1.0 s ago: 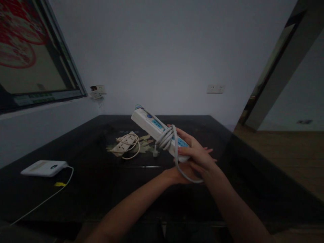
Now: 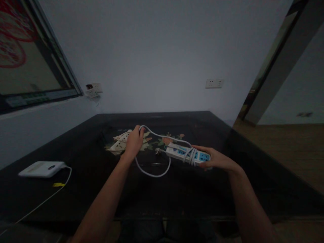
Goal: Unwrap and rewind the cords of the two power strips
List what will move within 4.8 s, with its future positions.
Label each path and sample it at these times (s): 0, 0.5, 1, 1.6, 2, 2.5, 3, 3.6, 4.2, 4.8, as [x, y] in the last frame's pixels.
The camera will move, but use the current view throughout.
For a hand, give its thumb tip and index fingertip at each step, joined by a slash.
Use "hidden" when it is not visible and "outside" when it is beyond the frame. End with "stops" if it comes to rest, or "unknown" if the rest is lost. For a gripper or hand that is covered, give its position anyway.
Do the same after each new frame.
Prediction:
white power strip with blue sockets and gray cord: [188, 155] [183, 143] [178, 140] [192, 140] [187, 154] [179, 154] [177, 144] [186, 140] [187, 161] [178, 149]
left hand: [143, 130]/[144, 130] [168, 147]/[171, 136] [176, 156]/[178, 146] [161, 138]/[164, 142] [150, 137]/[153, 139] [172, 151]/[173, 139] [170, 150]/[171, 148] [170, 153]/[170, 156] unknown
right hand: [199, 166]/[190, 147] [199, 159]/[187, 135] [191, 156]/[183, 134] [196, 150]/[196, 134] [199, 166]/[191, 146] [196, 172]/[183, 146] [185, 160]/[183, 139] [192, 153]/[192, 133] [214, 175]/[194, 148] [190, 169]/[184, 141]

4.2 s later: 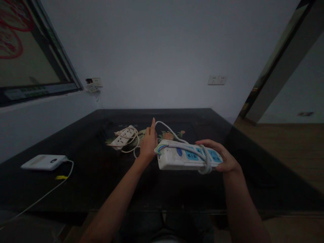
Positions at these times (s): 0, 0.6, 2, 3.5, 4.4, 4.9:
white power strip with blue sockets and gray cord: [189, 156] [180, 144] [198, 120] [205, 156] [213, 210] [175, 149]
right hand: [217, 170]/[197, 143] [193, 164]/[187, 136] [208, 137]/[208, 117] [209, 174]/[214, 158] [174, 173]/[174, 161] [181, 131]/[178, 134]

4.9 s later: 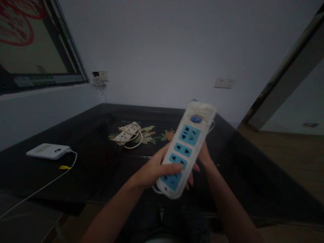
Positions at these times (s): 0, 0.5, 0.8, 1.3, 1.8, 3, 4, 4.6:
white power strip with blue sockets and gray cord: [186, 150] [158, 129] [158, 131] [156, 130] [157, 132] [164, 137] [174, 154] [176, 150]
left hand: [183, 168]/[190, 153] [161, 136]/[161, 130] [161, 138]/[160, 132] [159, 135]/[158, 131] [161, 137]/[160, 133] [166, 143]/[165, 137] [173, 160]/[176, 152] [174, 156]/[176, 146]
right hand: [187, 132]/[183, 134] [189, 134]/[187, 135] [188, 136]/[185, 137] [184, 145]/[182, 142] [188, 155]/[183, 145] [198, 135]/[198, 132] [191, 138]/[186, 135] [192, 135]/[188, 126]

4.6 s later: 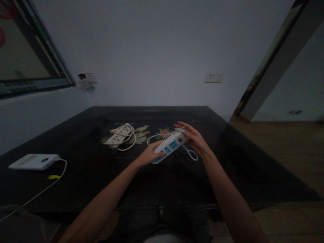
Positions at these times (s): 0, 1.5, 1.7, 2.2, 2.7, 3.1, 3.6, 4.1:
white power strip with blue sockets and gray cord: [168, 148] [169, 141] [169, 141] [155, 130] [143, 123] [129, 120] [123, 121] [145, 126]
left hand: [167, 153]/[169, 143] [167, 148]/[158, 132] [167, 147]/[161, 130] [153, 136]/[149, 124] [140, 130]/[141, 120] [126, 123]/[130, 118] [120, 124]/[122, 118] [142, 134]/[134, 119]
right hand: [183, 131]/[178, 123] [173, 137]/[167, 136] [168, 140]/[165, 138] [175, 133]/[171, 131] [156, 159]/[153, 150] [176, 154]/[170, 149] [234, 169]/[230, 165] [231, 159]/[230, 151]

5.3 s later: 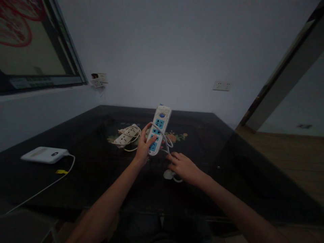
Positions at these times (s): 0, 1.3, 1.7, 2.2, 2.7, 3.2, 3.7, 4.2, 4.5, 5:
white power strip with blue sockets and gray cord: [158, 130] [164, 134] [157, 132] [158, 132] [156, 131] [157, 131] [158, 131] [157, 131] [156, 135] [152, 142]
left hand: [158, 136]/[150, 124] [159, 141]/[155, 126] [157, 136]/[151, 126] [158, 136]/[151, 126] [157, 135]/[150, 126] [157, 135]/[150, 125] [158, 136]/[150, 125] [157, 136]/[150, 126] [155, 135]/[153, 130] [149, 143]/[150, 140]
right hand: [172, 167]/[168, 168] [184, 148]/[181, 150] [179, 156]/[182, 163] [185, 153]/[185, 157] [183, 155]/[184, 159] [176, 158]/[174, 159] [169, 167]/[163, 157] [176, 168]/[165, 163] [189, 161]/[186, 161] [293, 187]/[272, 188]

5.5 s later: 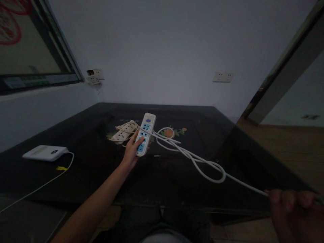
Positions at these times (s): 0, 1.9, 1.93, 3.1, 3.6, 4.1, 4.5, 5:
white power strip with blue sockets and gray cord: [145, 134] [167, 150] [167, 150] [165, 154] [164, 161] [167, 173] [176, 184] [170, 175]

